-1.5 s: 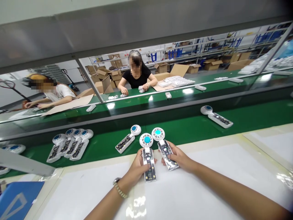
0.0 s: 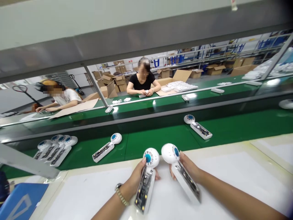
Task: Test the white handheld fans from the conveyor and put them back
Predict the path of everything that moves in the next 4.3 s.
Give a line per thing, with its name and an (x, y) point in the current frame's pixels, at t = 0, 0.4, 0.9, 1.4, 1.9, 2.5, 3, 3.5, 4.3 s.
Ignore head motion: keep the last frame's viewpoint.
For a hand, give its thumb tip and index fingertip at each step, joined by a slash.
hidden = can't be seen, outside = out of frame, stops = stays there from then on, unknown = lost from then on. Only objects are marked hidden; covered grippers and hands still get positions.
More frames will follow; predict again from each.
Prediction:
white handheld fan: (146, 180) (141, 174) (123, 142) (19, 158) stops
white handheld fan: (181, 173) (176, 166) (52, 157) stops
white handheld fan: (198, 128) (198, 128) (198, 128) (170, 131) (148, 169) (147, 175) (146, 176) (145, 176) (144, 178)
left hand: (147, 158)/(156, 168) (143, 152)/(149, 159) (131, 150)/(124, 142) (143, 161)/(146, 151) (144, 159)/(144, 148) (142, 158)/(145, 149) stops
right hand: (178, 152)/(172, 169) (172, 143)/(168, 160) (173, 131)/(175, 124) (171, 137)/(173, 135) (152, 176)/(148, 156) (151, 174)/(146, 160) (151, 174)/(145, 160) (150, 176)/(145, 159) (151, 180)/(144, 160)

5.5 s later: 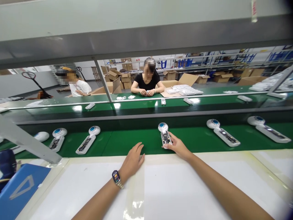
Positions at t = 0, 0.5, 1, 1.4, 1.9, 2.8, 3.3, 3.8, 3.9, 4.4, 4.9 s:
white handheld fan: (165, 136) (162, 133) (146, 137) stops
white handheld fan: (223, 134) (223, 134) (223, 134) (223, 134) (223, 134) (153, 168) stops
right hand: (164, 145)/(166, 132) (161, 147)/(161, 141) (162, 148)/(161, 141) (163, 148)/(160, 149) (201, 130)/(199, 134) (151, 168)/(146, 157) (152, 168)/(146, 159) (151, 169)/(146, 159) (151, 169)/(146, 158) (152, 173)/(145, 159) (152, 173)/(146, 159)

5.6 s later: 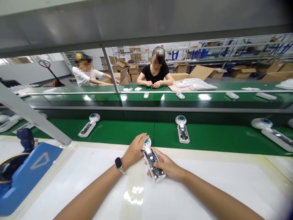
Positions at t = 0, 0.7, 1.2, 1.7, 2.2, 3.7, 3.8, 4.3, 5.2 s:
white handheld fan: (153, 161) (151, 160) (150, 152) (170, 127) (101, 128) stops
white handheld fan: (182, 130) (182, 130) (182, 130) (182, 130) (182, 130) (162, 151) (161, 154) (159, 156) (158, 157)
left hand: (146, 147)/(150, 136) (144, 147)/(149, 136) (147, 147)/(143, 130) (148, 146)/(148, 136) (145, 144)/(146, 134) (147, 147)/(147, 134) (145, 146)/(146, 133) (148, 147)/(151, 136) (148, 149)/(151, 136)
right hand: (153, 164)/(148, 151) (152, 165)/(148, 150) (157, 156)/(156, 140) (168, 139)/(174, 128) (170, 141)/(172, 129) (162, 159)/(157, 147) (163, 163)/(155, 151) (158, 156)/(154, 153) (158, 157)/(155, 155)

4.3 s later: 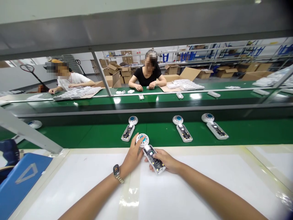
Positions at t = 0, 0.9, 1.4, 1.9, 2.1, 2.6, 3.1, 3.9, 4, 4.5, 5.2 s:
white handheld fan: (151, 155) (149, 155) (148, 153) (146, 156) (146, 156) (147, 155) (161, 135) (153, 131) stops
white handheld fan: (182, 129) (182, 129) (182, 129) (182, 129) (182, 129) (182, 129) (133, 131) (124, 130) (123, 130) (118, 130) (129, 137)
white handheld fan: (215, 127) (215, 127) (215, 127) (215, 127) (215, 127) (215, 127) (176, 127) (142, 128) (142, 128) (128, 133) (148, 151)
left hand: (142, 148)/(144, 137) (143, 150)/(145, 137) (143, 151)/(145, 136) (143, 150)/(145, 136) (144, 150)/(145, 136) (143, 151)/(145, 136) (139, 146)/(134, 133) (128, 139)/(129, 134) (127, 139)/(127, 133) (120, 133)/(115, 131) (136, 142)/(133, 134)
right hand: (152, 155)/(149, 153) (151, 156)/(149, 155) (151, 160)/(148, 153) (151, 160)/(148, 154) (150, 160)/(148, 154) (150, 160)/(148, 153) (164, 140)/(167, 129) (152, 134)/(155, 126) (149, 132)/(154, 126) (142, 139)/(147, 129) (155, 150)/(154, 141)

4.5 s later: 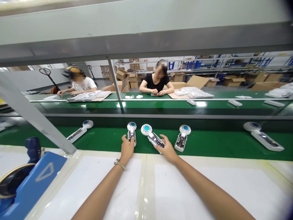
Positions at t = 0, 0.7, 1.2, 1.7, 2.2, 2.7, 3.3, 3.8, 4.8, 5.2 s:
white handheld fan: (132, 134) (147, 142) (165, 160) (166, 160) (168, 160) (168, 159) (170, 160) (171, 160) (172, 160) (174, 161)
white handheld fan: (154, 137) (181, 157) (187, 152) (186, 155) (189, 154) (188, 154) (188, 154) (189, 154) (190, 154) (193, 153)
left hand: (133, 138)/(127, 135) (152, 148)/(147, 139) (163, 160)/(160, 153) (163, 164)/(161, 153) (164, 165)/(162, 151) (163, 164)/(162, 152) (165, 166)/(162, 151) (167, 169)/(163, 150) (167, 169)/(163, 151) (166, 165)/(165, 151)
right hand: (156, 145)/(160, 135) (173, 158)/(170, 148) (176, 152)/(173, 143) (176, 157)/(172, 147) (176, 157)/(173, 147) (175, 158)/(172, 147) (175, 158)/(172, 147) (175, 160)/(172, 147) stops

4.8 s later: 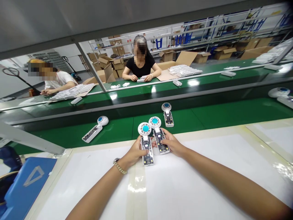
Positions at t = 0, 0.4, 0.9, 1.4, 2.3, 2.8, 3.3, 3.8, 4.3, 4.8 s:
white handheld fan: (146, 144) (147, 145) (133, 157) (115, 130) (97, 130) stops
white handheld fan: (159, 136) (159, 134) (163, 143) (169, 119) (151, 119) stops
white handheld fan: (168, 115) (168, 115) (168, 115) (168, 115) (168, 115) (136, 125) (159, 131) (153, 144) (151, 146) (150, 145)
left hand: (152, 151)/(149, 135) (151, 148)/(151, 135) (140, 134)/(148, 145) (120, 128)/(112, 124) (135, 134)/(132, 126) (139, 138)/(137, 133) (156, 155)/(158, 147) (146, 142)/(142, 128) (146, 143)/(145, 129) (147, 143)/(146, 129)
right hand: (160, 142)/(158, 130) (160, 140)/(158, 129) (171, 122)/(164, 134) (173, 119)/(175, 114) (162, 139)/(157, 141) (157, 143)/(153, 135) (155, 140)/(154, 132) (155, 144)/(151, 136) (153, 148)/(150, 140) (153, 149)/(150, 141)

